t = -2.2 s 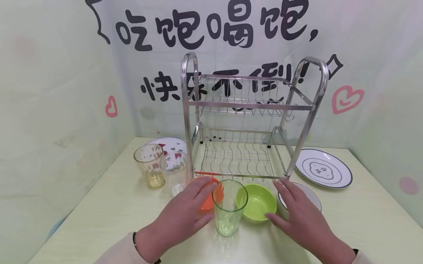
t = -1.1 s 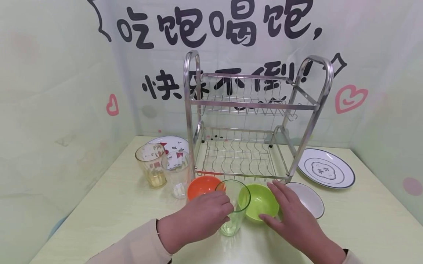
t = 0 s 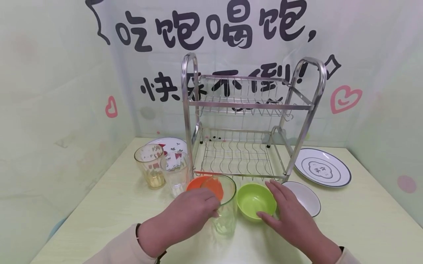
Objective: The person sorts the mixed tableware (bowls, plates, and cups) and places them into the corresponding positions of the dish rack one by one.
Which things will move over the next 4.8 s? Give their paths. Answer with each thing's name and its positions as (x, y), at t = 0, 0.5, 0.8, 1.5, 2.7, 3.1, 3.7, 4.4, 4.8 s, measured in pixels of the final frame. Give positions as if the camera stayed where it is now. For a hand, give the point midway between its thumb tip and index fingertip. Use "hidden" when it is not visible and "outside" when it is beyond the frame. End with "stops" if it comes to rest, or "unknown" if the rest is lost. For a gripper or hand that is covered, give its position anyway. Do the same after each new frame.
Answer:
green translucent tumbler: (221, 208) (221, 193) (223, 183) (229, 171) (236, 169) (239, 165) (250, 158) (243, 153) (237, 148)
left hand: (210, 214) (202, 199) (200, 189) (199, 176) (208, 178) (209, 177) (192, 161) (179, 140) (177, 129)
right hand: (256, 197) (249, 197) (246, 194) (242, 182) (250, 171) (251, 165) (255, 155) (246, 144) (236, 139)

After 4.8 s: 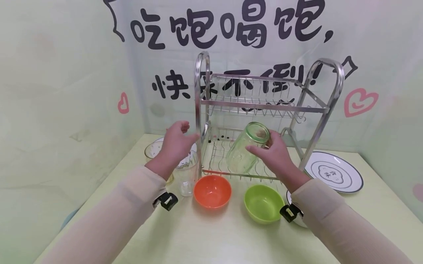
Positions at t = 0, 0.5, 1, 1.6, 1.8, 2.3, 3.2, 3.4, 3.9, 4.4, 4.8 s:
green translucent tumbler: (247, 149) (240, 145) (236, 146) (229, 149) (227, 150) (223, 152) (221, 150) (221, 150) stops
left hand: (188, 128) (193, 120) (197, 120) (197, 119) (197, 120) (197, 121) stops
right hand: (247, 139) (239, 135) (234, 136) (227, 137) (224, 138) (217, 141) (216, 140) (216, 139) (215, 140) (214, 147) (214, 145)

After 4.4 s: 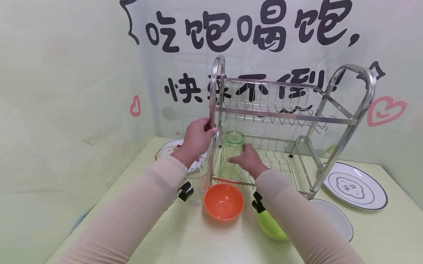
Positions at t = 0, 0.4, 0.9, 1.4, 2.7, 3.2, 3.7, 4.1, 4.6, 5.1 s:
green translucent tumbler: (232, 155) (232, 153) (234, 150) (235, 146) (234, 141) stops
right hand: (227, 153) (226, 151) (227, 149) (227, 146) (229, 141) (230, 140) (229, 140) (233, 138) (235, 136) (240, 140)

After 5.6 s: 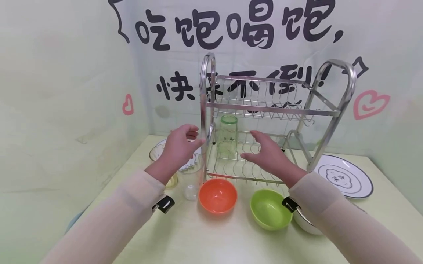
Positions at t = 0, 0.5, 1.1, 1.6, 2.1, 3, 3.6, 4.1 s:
clear colorless tumbler: (190, 177) (190, 177) (190, 177) (190, 177) (190, 177) (190, 176) (187, 169) (192, 164)
left hand: (195, 135) (195, 147) (197, 166) (195, 171) (192, 176) (188, 177) (180, 171) (181, 172)
right hand: (240, 143) (249, 156) (264, 175) (268, 188) (269, 198) (268, 203) (268, 202) (269, 196)

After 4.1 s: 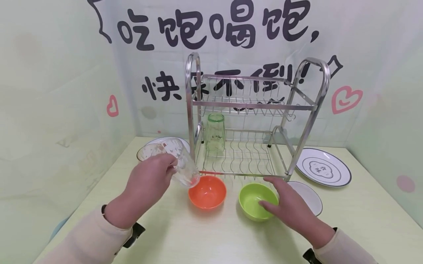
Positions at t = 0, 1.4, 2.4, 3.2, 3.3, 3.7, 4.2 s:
clear colorless tumbler: (180, 163) (220, 164) (234, 163) (238, 163) (238, 163) (240, 161) (242, 159)
left hand: (169, 171) (192, 167) (204, 168) (209, 170) (210, 170) (211, 168) (207, 164)
right hand: (256, 190) (242, 173) (240, 166) (247, 161) (247, 161) (251, 157) (251, 154)

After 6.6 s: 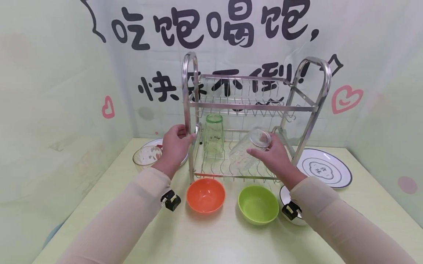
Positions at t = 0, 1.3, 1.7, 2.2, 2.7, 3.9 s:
clear colorless tumbler: (249, 150) (238, 154) (238, 154) (238, 153) (238, 154) (238, 150)
right hand: (248, 143) (235, 144) (234, 144) (233, 143) (234, 147) (238, 148)

